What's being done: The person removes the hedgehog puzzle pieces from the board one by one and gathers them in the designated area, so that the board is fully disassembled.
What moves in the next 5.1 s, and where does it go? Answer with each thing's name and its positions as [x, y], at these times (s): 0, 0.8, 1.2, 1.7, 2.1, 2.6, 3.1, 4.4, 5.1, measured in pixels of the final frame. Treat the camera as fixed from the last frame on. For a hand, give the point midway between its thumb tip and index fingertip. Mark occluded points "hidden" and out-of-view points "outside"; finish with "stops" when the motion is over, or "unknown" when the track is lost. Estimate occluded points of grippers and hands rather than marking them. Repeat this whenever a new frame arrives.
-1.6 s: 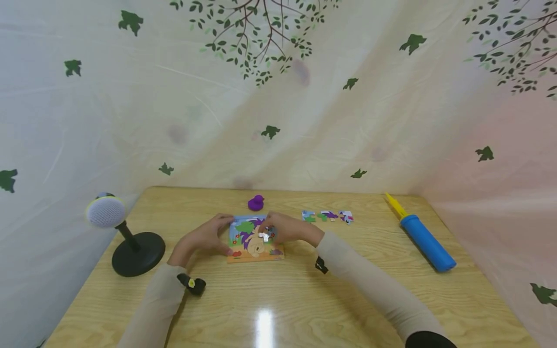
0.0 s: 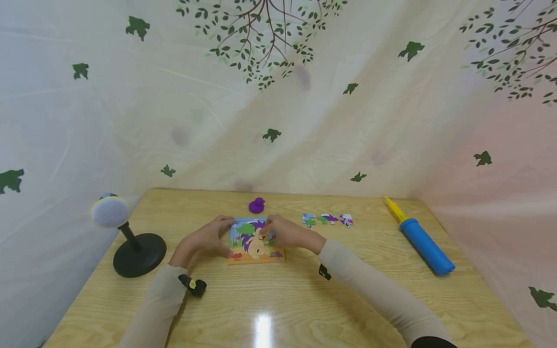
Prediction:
blue and tan puzzle piece with flower: [269, 236] [272, 235] [282, 235] [312, 236] [336, 237] [350, 236] stops
right hand: [268, 240] [270, 237] [281, 236] [312, 237] [335, 237] [348, 236] [349, 235] [350, 235] [313, 238]

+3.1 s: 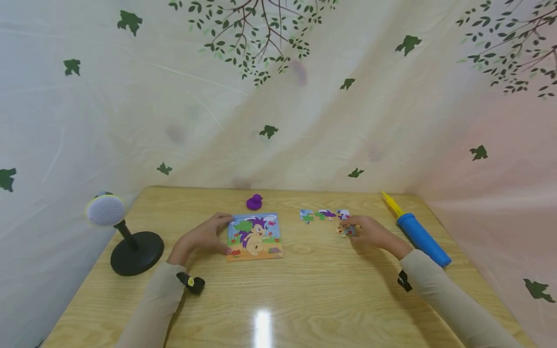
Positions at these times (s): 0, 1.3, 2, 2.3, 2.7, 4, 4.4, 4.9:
right hand: [346, 231] [347, 231] [311, 234] [284, 233] [259, 240] [254, 241] stops

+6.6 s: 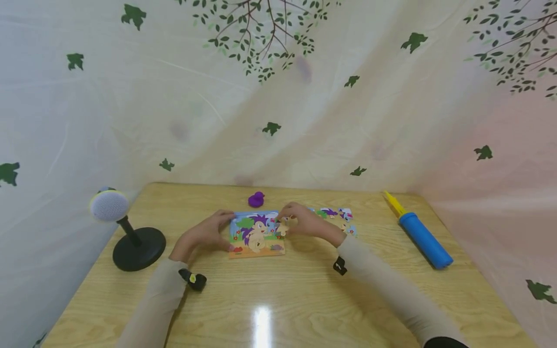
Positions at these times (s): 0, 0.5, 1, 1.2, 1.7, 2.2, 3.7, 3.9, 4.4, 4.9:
tan hedgehog body puzzle piece: [283, 228] [316, 229] [330, 229] stops
right hand: [282, 226] [314, 227] [329, 229] [330, 229] [330, 230] [329, 227] [243, 238] stops

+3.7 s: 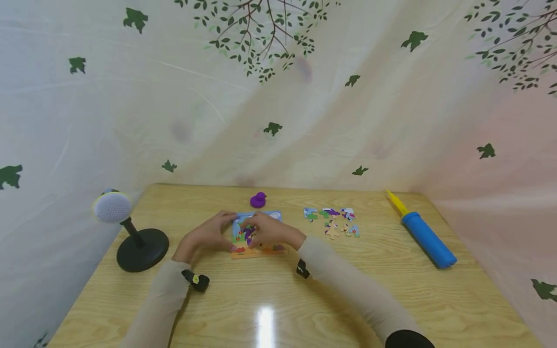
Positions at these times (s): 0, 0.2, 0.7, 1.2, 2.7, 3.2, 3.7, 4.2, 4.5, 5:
puzzle piece with purple spikes and grass: [244, 235] [244, 235] [244, 235] [245, 234] [246, 233] [246, 231] [267, 227] [294, 228] [307, 228] [313, 229]
right hand: [245, 238] [245, 238] [245, 239] [244, 238] [243, 235] [247, 233] [263, 230] [292, 229] [305, 230] [313, 231]

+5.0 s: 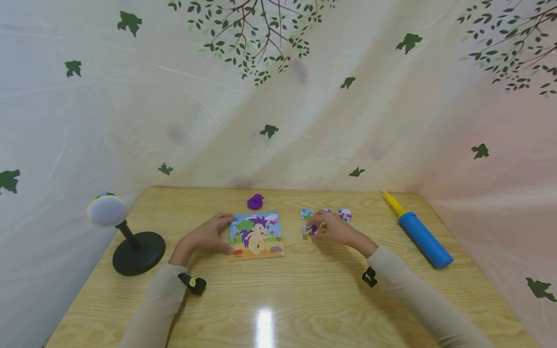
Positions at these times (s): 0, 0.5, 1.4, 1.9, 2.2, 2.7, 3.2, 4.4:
right hand: [310, 232] [310, 234] [309, 232] [301, 234] [285, 239] [268, 244] stops

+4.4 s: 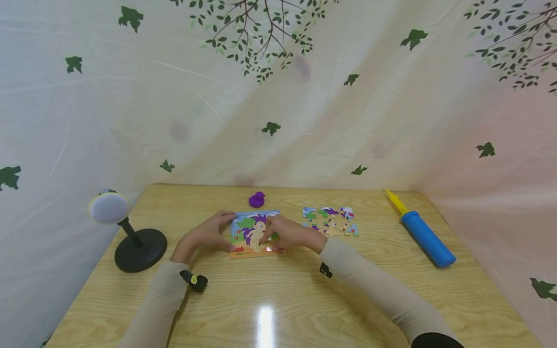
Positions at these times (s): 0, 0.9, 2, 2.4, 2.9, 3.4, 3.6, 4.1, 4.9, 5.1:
orange and green corner puzzle piece: [275, 245] [274, 244] [281, 244] [287, 243] [305, 243] [339, 242] [348, 244] [355, 246] stops
right hand: [267, 246] [268, 248] [276, 248] [283, 248] [302, 245] [335, 245] [342, 247] [350, 251] stops

